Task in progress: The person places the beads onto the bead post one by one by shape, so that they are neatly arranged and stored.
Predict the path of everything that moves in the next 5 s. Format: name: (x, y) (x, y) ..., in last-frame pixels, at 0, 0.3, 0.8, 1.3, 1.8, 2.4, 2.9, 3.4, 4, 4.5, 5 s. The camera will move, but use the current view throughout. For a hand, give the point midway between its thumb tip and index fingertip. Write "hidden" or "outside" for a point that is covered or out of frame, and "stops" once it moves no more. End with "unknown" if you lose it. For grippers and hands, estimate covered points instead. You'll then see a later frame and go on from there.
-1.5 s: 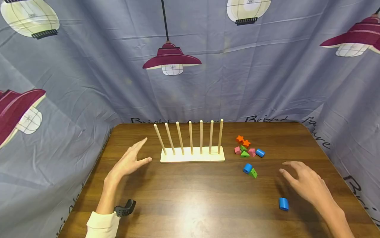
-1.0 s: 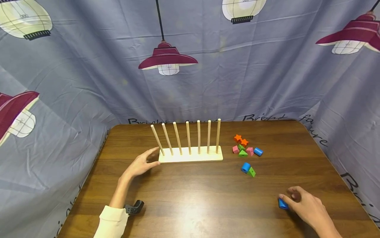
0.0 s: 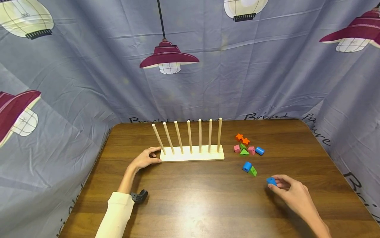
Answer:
blue cylindrical bead: (271, 182) (252, 164) (218, 143) (181, 129) (156, 119) (152, 121) (152, 124) (154, 126) (158, 138) (160, 144) (163, 148)
right hand: (274, 182) (256, 164) (220, 144) (183, 130) (158, 119) (153, 122) (153, 125) (156, 127) (160, 137) (163, 144) (164, 148)

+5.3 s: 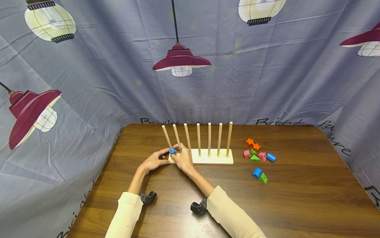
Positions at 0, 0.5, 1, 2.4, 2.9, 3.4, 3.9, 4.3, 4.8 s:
blue cylindrical bead: (257, 173) (257, 173) (257, 173) (257, 173) (257, 172) (257, 166) (248, 156) (224, 149) (194, 135)
right hand: (175, 151) (176, 153) (179, 153) (265, 169) (260, 173) (261, 165) (251, 157) (226, 150) (196, 136)

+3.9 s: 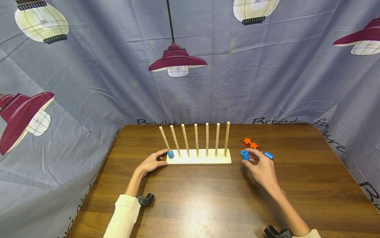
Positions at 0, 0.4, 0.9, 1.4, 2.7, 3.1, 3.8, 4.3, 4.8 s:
blue cylindrical bead: (245, 155) (222, 149) (192, 135) (165, 124) (162, 130) (165, 139) (169, 149) stops
right hand: (248, 156) (224, 150) (194, 136) (167, 125) (164, 130) (167, 139) (171, 149) (172, 152) (174, 153)

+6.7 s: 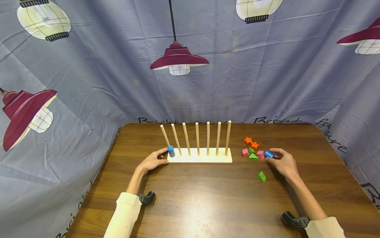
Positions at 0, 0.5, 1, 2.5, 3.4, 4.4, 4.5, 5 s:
blue cylindrical bead: (269, 155) (270, 154) (272, 151) (186, 124) (161, 123) (163, 132) (164, 133) (167, 141)
right hand: (272, 154) (273, 155) (275, 151) (190, 125) (163, 123) (165, 133) (166, 134) (169, 141)

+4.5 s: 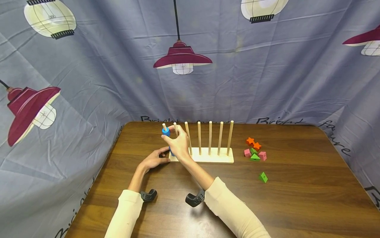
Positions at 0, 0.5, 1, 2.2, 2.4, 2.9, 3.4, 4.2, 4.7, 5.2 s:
blue cylindrical bead: (166, 132) (169, 140) (171, 145) stops
pink cube bead: (262, 155) (262, 155) (262, 155) (262, 155) (262, 155) (262, 155) (262, 155) (263, 154) (266, 152) (259, 145)
right hand: (168, 133) (171, 140) (173, 145) (182, 150) (185, 152) (218, 150) (269, 152) (267, 154) (269, 152) (262, 145)

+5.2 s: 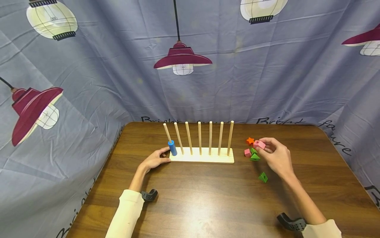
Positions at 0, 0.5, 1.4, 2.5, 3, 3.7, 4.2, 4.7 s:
pink cube bead: (259, 145) (234, 137) (177, 121) (178, 132) (182, 146) (183, 151) stops
right hand: (262, 145) (237, 137) (179, 121) (180, 132) (184, 147) (185, 151) (188, 152) (205, 154)

